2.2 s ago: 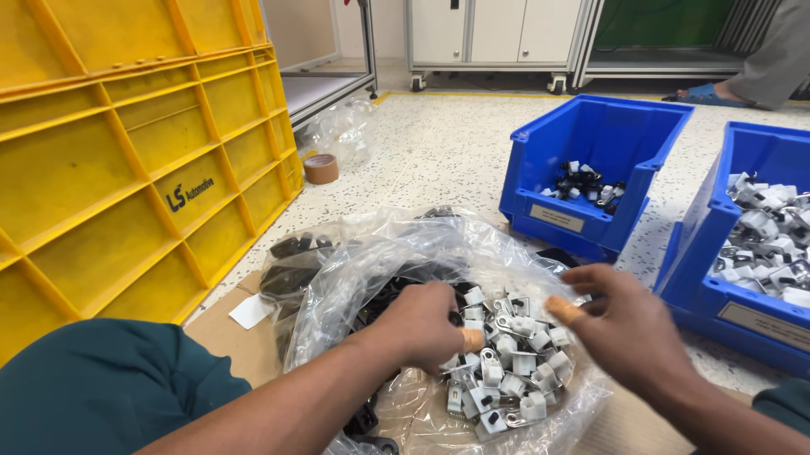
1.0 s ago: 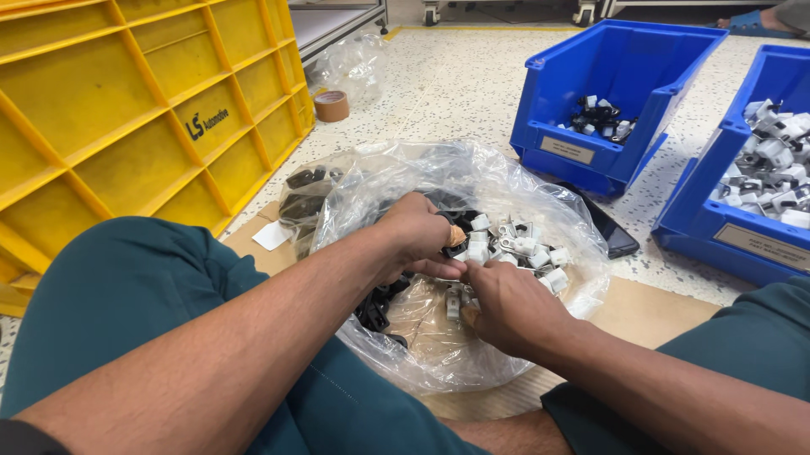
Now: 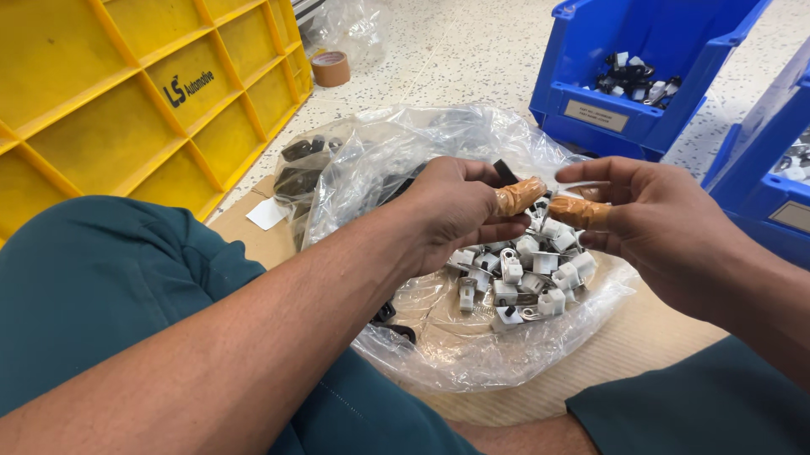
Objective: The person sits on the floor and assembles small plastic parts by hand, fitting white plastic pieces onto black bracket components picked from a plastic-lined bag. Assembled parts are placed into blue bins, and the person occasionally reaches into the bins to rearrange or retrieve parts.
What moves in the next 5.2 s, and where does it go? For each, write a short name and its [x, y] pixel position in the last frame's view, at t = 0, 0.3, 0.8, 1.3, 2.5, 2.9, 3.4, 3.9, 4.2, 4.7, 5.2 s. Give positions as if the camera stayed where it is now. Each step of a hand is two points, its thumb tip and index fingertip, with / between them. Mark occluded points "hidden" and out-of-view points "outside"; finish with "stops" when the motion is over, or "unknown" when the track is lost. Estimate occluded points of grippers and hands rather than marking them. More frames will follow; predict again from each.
black plastic bracket: [505, 173] [517, 171] [535, 153] [561, 153] [582, 198] [564, 191] [590, 179] [593, 177] [601, 189] [594, 213] [527, 158]
white plastic piece with metal tab: [554, 190] [567, 186] [571, 164] hidden [579, 173] [562, 173] [587, 152] [613, 156] [619, 166] [609, 191] [548, 156]
left hand: [518, 199]/[523, 192] [523, 197]/[533, 189] [531, 175]/[548, 173] [531, 158]/[565, 127] [565, 164]/[582, 179] [536, 159]/[559, 147] [559, 135]/[577, 151] [572, 133]/[572, 146] [592, 144]/[593, 159] [594, 171]/[591, 184] [566, 171]/[558, 168]
right hand: [566, 209]/[556, 184] [568, 199]/[548, 181] [579, 179]/[564, 162] [589, 163]/[565, 170] [596, 159]/[569, 144] [588, 146]/[556, 158] [607, 133]/[574, 131] [612, 144]/[588, 126] [610, 129]/[573, 117] [593, 132]/[567, 136] [602, 163]/[569, 170]

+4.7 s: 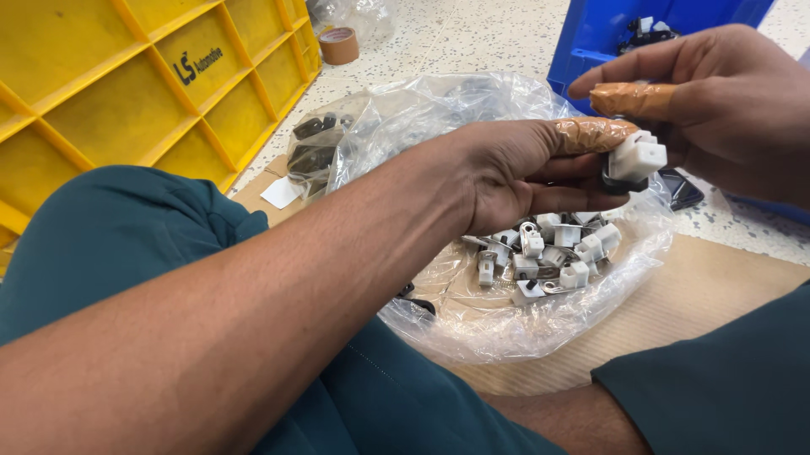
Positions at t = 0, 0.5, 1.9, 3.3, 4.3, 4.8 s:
black plastic bracket: [620, 181] [548, 126] [607, 151] hidden hidden hidden
white plastic piece with metal tab: [637, 157] [570, 122] [581, 118] hidden hidden hidden
black plastic bracket: hidden hidden hidden [499, 185] [553, 130] [612, 126]
white plastic piece with metal tab: [529, 292] [529, 292] [529, 292] [595, 136] [601, 138] [613, 167]
left hand: [622, 134]/[616, 151] [590, 137]/[581, 135] [598, 139]/[588, 148] [504, 146]/[507, 159] [575, 146]/[576, 148] [586, 134]/[605, 115]
right hand: [620, 94]/[589, 102] [629, 129]/[592, 138] [621, 119]/[587, 126] [624, 139]/[587, 128] [612, 161]/[599, 137] [633, 145]/[592, 152]

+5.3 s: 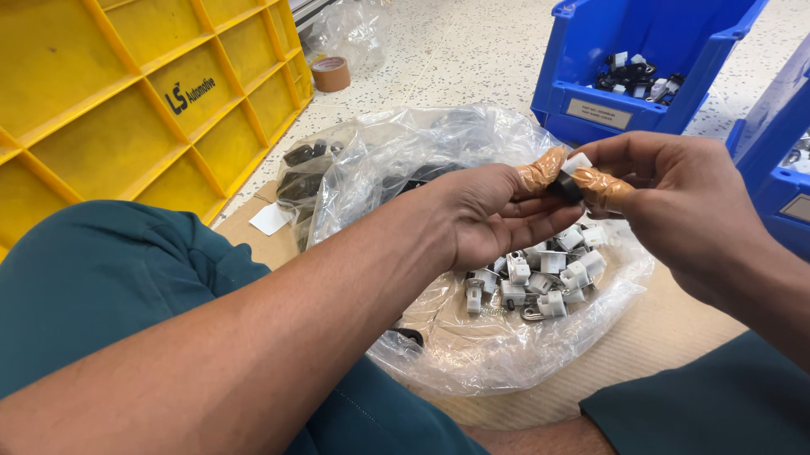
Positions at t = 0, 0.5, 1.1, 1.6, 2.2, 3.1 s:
black plastic bracket: [568, 187] [562, 177] [576, 190] [596, 187] [605, 204] [572, 169]
white plastic piece with metal tab: [576, 164] [565, 140] [575, 167] [607, 167] [618, 182] [575, 160]
left hand: [562, 171]/[574, 185] [546, 158]/[555, 137] [546, 152]/[566, 165] [586, 139]/[590, 153] [595, 161]/[606, 172] [565, 158]/[568, 162]
right hand: [589, 179]/[577, 163] [596, 167]/[569, 163] [603, 134]/[565, 157] [630, 132]/[588, 131] [610, 125]/[571, 140] [607, 129]/[577, 156]

